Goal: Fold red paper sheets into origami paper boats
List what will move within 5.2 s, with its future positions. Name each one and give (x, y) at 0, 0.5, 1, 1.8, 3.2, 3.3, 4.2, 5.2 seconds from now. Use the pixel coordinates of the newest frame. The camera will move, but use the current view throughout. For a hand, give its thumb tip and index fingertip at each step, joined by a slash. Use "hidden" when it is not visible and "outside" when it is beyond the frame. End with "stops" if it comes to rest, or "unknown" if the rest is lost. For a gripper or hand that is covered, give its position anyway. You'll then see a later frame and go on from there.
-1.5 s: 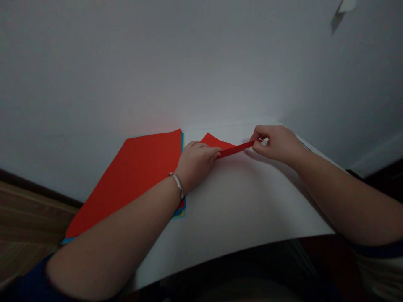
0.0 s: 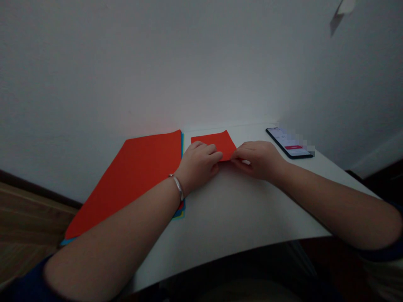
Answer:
folded red paper sheet: (218, 144) (220, 146) (224, 146) (219, 145) (222, 137) (221, 135) (226, 155) (224, 160)
left hand: (215, 162)/(215, 163) (209, 159)/(209, 162) (206, 160)/(207, 161) (208, 149)/(215, 146) (197, 137)/(195, 135) (194, 135)/(190, 130) (218, 166)/(217, 156) (221, 179)/(222, 159)
right hand: (235, 160)/(234, 163) (247, 144)/(245, 145) (253, 136)/(252, 138) (241, 149)/(237, 132) (242, 145)/(240, 140) (243, 142)/(239, 139) (241, 151)/(242, 133) (242, 162)/(238, 163)

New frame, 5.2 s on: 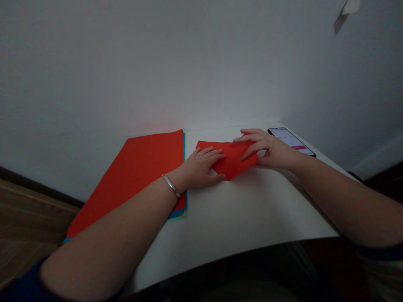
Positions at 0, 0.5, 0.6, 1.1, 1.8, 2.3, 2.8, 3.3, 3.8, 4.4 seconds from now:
folded red paper sheet: (228, 158) (227, 157) (228, 157) (229, 157) (230, 158) (230, 157) (231, 157) (230, 156) (226, 151) (225, 149)
left hand: (225, 177)/(225, 157) (227, 177)/(224, 159) (227, 178)/(224, 159) (229, 175)/(226, 158) (230, 176)/(228, 159) (228, 170)/(227, 158) (233, 176)/(226, 158) (233, 176)/(230, 156) (230, 170)/(227, 152) (230, 167)/(226, 151)
right hand: (246, 160)/(242, 161) (243, 161)/(242, 164) (242, 158)/(246, 163) (240, 154)/(246, 159) (239, 154)/(242, 156) (239, 155)/(243, 157) (238, 155)/(242, 156) (239, 154)/(242, 155) (236, 157)/(233, 156) (236, 167)/(228, 170)

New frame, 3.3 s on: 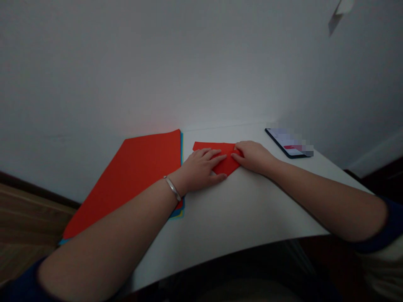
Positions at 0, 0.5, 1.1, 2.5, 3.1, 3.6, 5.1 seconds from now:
left hand: (227, 176)/(224, 156) (223, 170)/(221, 153) (223, 167)/(221, 151) (222, 169)/(223, 154) stops
right hand: (233, 155)/(236, 156) (230, 157)/(226, 157) (229, 167)/(221, 170) (236, 156)/(240, 160) (243, 147)/(248, 151) (243, 153)/(245, 158) (234, 160)/(233, 158)

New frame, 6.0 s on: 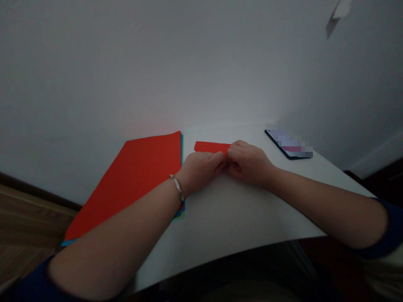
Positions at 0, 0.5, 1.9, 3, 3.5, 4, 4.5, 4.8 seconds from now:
folded red paper sheet: (219, 149) (221, 149) (220, 146) (224, 156) (223, 157) (224, 161) stops
left hand: (224, 162)/(218, 163) (217, 155)/(216, 156) (209, 154)/(209, 157) (220, 172)/(213, 168) (220, 171)/(213, 169) (214, 165)/(211, 170) (215, 164)/(211, 167) (214, 163)/(211, 165)
right hand: (233, 162)/(230, 165) (239, 155)/(238, 156) (234, 159)/(231, 159) (230, 168)/(232, 168) (233, 171)/(230, 172) (233, 173)/(228, 167) (234, 162)/(227, 163) (234, 160)/(234, 163)

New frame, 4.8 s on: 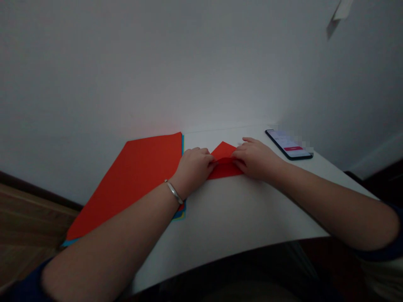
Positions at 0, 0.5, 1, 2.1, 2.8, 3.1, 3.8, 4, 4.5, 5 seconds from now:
left hand: (216, 163)/(212, 165) (215, 162)/(210, 164) (217, 166)/(218, 160) (215, 165)/(225, 152) (219, 166)/(228, 163) (214, 167)/(228, 163) (225, 171)/(228, 166) (229, 177)/(234, 164) (228, 175)/(232, 164) (228, 175)/(233, 158)
right hand: (235, 160)/(235, 163) (240, 156)/(245, 160) (240, 158)/(233, 152) (234, 156)/(233, 156) (234, 156)/(230, 151) (239, 153)/(239, 151) (239, 152)/(240, 152) (240, 153)/(240, 153) (241, 152)/(237, 148) (235, 158)/(234, 161)

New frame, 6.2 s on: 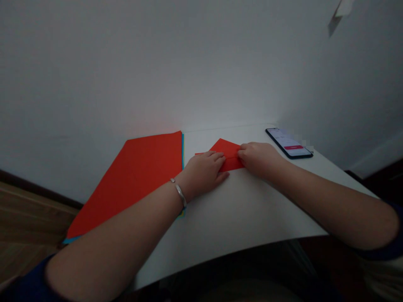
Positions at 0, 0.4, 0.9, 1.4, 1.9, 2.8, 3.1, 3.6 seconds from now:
left hand: (228, 173)/(225, 162) (227, 172)/(215, 168) (224, 169)/(212, 169) (220, 167)/(208, 172) (216, 165)/(204, 172) (225, 168)/(224, 160) (222, 167)/(217, 164) (218, 164)/(210, 164)
right hand: (245, 156)/(243, 161) (252, 154)/(250, 159) (255, 155)/(253, 156) (249, 158)/(251, 157) (255, 153)/(256, 156) (237, 160)/(232, 158) (243, 156)/(240, 159) (256, 153)/(251, 156)

